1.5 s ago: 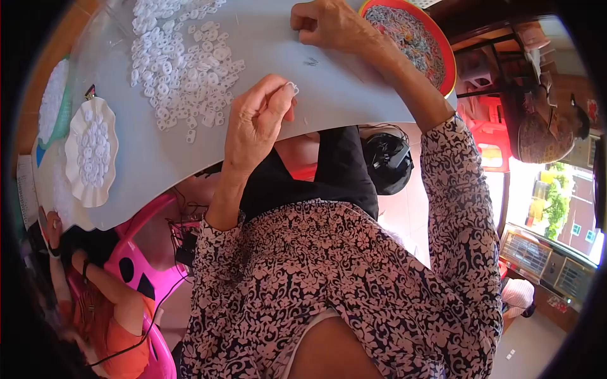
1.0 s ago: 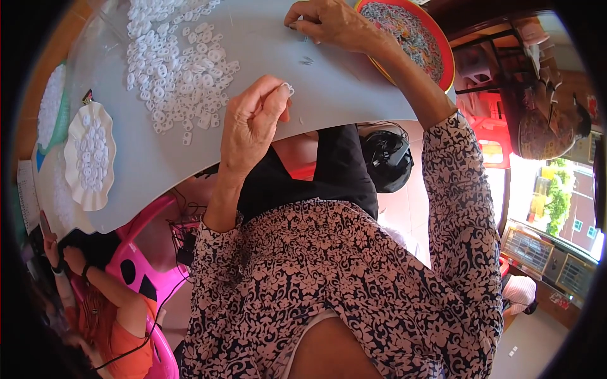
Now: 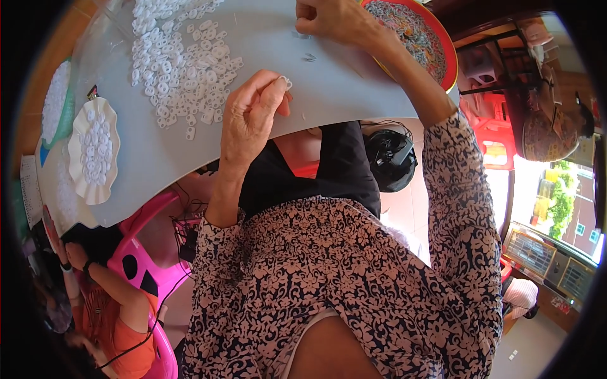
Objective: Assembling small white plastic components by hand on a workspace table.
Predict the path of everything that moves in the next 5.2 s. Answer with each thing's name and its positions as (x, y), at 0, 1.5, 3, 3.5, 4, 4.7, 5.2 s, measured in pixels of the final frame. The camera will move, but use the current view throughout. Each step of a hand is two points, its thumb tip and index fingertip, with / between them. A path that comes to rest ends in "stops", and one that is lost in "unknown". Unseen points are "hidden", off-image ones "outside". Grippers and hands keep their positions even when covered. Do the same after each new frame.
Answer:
small white plastic piece: (285, 82) (304, 84) (313, 72) (317, 75) (315, 74) (312, 71) (306, 75)
small white plastic piece: hidden hidden hidden hidden hidden (303, 68) (268, 57)
left hand: (283, 81)/(284, 93) (302, 80)/(301, 90) (291, 81)/(294, 77) (221, 51)/(225, 40) (211, 76)/(210, 68) (297, 66)/(303, 72) (261, 59)/(262, 54)
right hand: (308, 22)/(306, 20) (313, 76)/(310, 60) (315, 74)/(313, 70) (317, 76)/(317, 75) (317, 77)/(318, 74) (317, 71)/(310, 67) (310, 74)/(304, 68)

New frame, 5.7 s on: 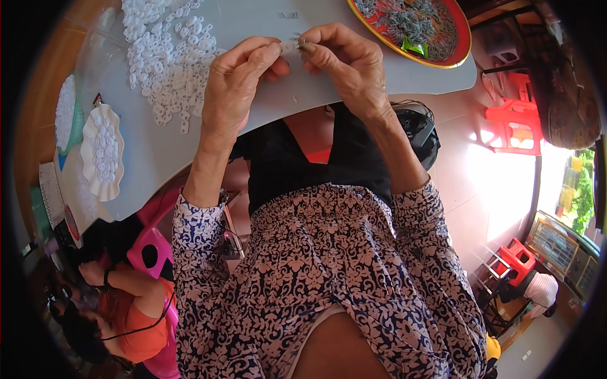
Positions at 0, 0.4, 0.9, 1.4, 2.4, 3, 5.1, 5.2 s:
small white plastic piece: (302, 46) (300, 47) (296, 51) (295, 52) (291, 56) (290, 53) hidden hidden
left hand: (273, 47)/(285, 47) (278, 47)/(290, 42) (284, 54)/(293, 54) (270, 39)/(281, 41) (278, 43)/(284, 49) (278, 43)/(279, 55) (272, 59)/(284, 66) (269, 60)/(281, 67)
right hand: (305, 51)/(301, 44) (305, 46)/(300, 44) (304, 50)/(299, 47) (299, 54)/(299, 40) (300, 53)/(302, 40) (293, 61)/(295, 36) outside outside

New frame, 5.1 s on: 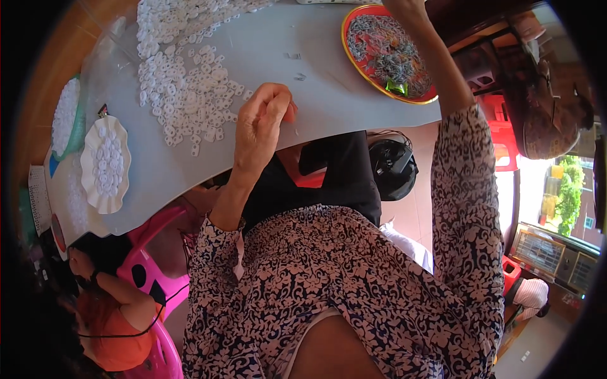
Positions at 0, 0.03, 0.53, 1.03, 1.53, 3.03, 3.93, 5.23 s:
left hand: (287, 92)/(295, 100) (284, 93)/(292, 100) (287, 98)/(293, 104) (309, 103)/(311, 107) (299, 105)/(303, 112) (316, 108)/(316, 106) (283, 81)/(282, 82) (291, 94)/(291, 98)
right hand: outside outside (300, 38)/(297, 34) (241, 74)/(230, 69) outside (254, 68)/(246, 69) (287, 67)/(282, 59) (297, 42)/(299, 33)

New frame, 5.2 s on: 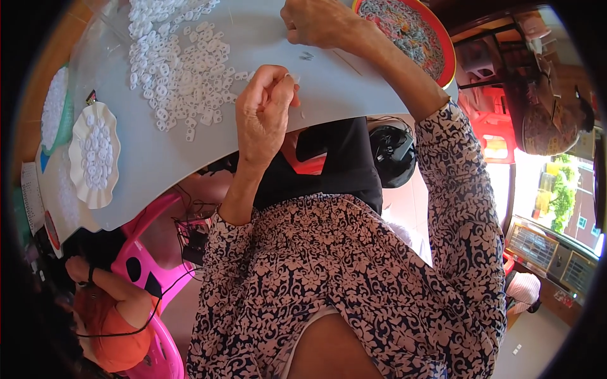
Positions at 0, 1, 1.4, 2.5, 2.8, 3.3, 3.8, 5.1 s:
small white plastic piece: (295, 79) (302, 84) (303, 84) (304, 86) (305, 84) (308, 75) (307, 75) (315, 59)
left hand: (292, 80)/(291, 84) (298, 83)/(297, 87) (298, 82)/(297, 86) (305, 89)/(303, 92) (306, 87)/(307, 86) (264, 94)/(259, 86) (193, 91)/(192, 86) (300, 60)/(295, 56)
right hand: (297, 26)/(299, 18) (311, 73)/(305, 62) (311, 77)/(304, 63) (310, 75)/(305, 79) (308, 76)/(304, 77) (314, 77)/(310, 74) (311, 77)/(308, 75) (323, 57)/(313, 56)

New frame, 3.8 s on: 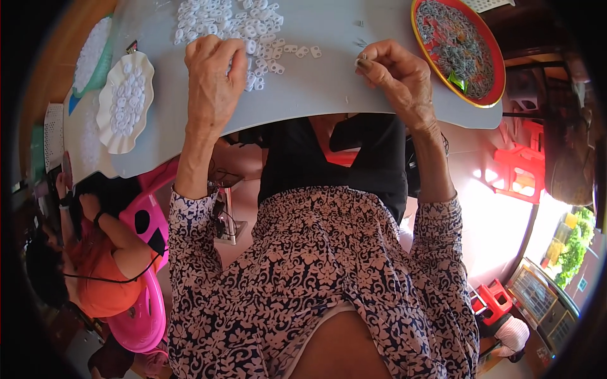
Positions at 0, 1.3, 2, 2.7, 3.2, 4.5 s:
small white plastic piece: (360, 62) (372, 47) (371, 50) (353, 56) (356, 54) (357, 65)
left hand: (241, 55)/(241, 50) (357, 45)/(352, 40) (344, 44)/(351, 45) (348, 38)/(345, 49) (346, 40)/(340, 52) (349, 56)/(339, 66)
right hand: (364, 65)/(361, 62) (380, 47)/(370, 44) (379, 51)/(370, 44) (363, 59)/(365, 41) (357, 60)/(361, 39) (349, 73)/(361, 63)

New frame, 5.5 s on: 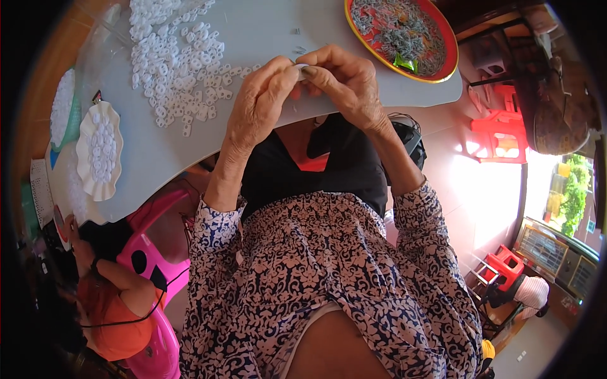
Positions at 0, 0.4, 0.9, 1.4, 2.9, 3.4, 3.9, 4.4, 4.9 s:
small white plastic piece: hidden hidden hidden hidden hidden (266, 51) (278, 66) (284, 67) (271, 71)
left hand: (296, 70)/(290, 83) (299, 84)/(297, 95) (290, 84)/(292, 98) (294, 85)/(295, 99) (295, 98)/(294, 100) (272, 76)/(273, 83) (271, 66)/(271, 70) (280, 70)/(287, 70) (267, 72)/(274, 75)
right hand: (307, 69)/(300, 67) outside (314, 32)/(313, 29) (312, 39)/(316, 36) (240, 64)/(236, 61) (271, 49)/(263, 40) (291, 57)/(286, 53) (293, 62)/(288, 64) (306, 19)/(306, 19)

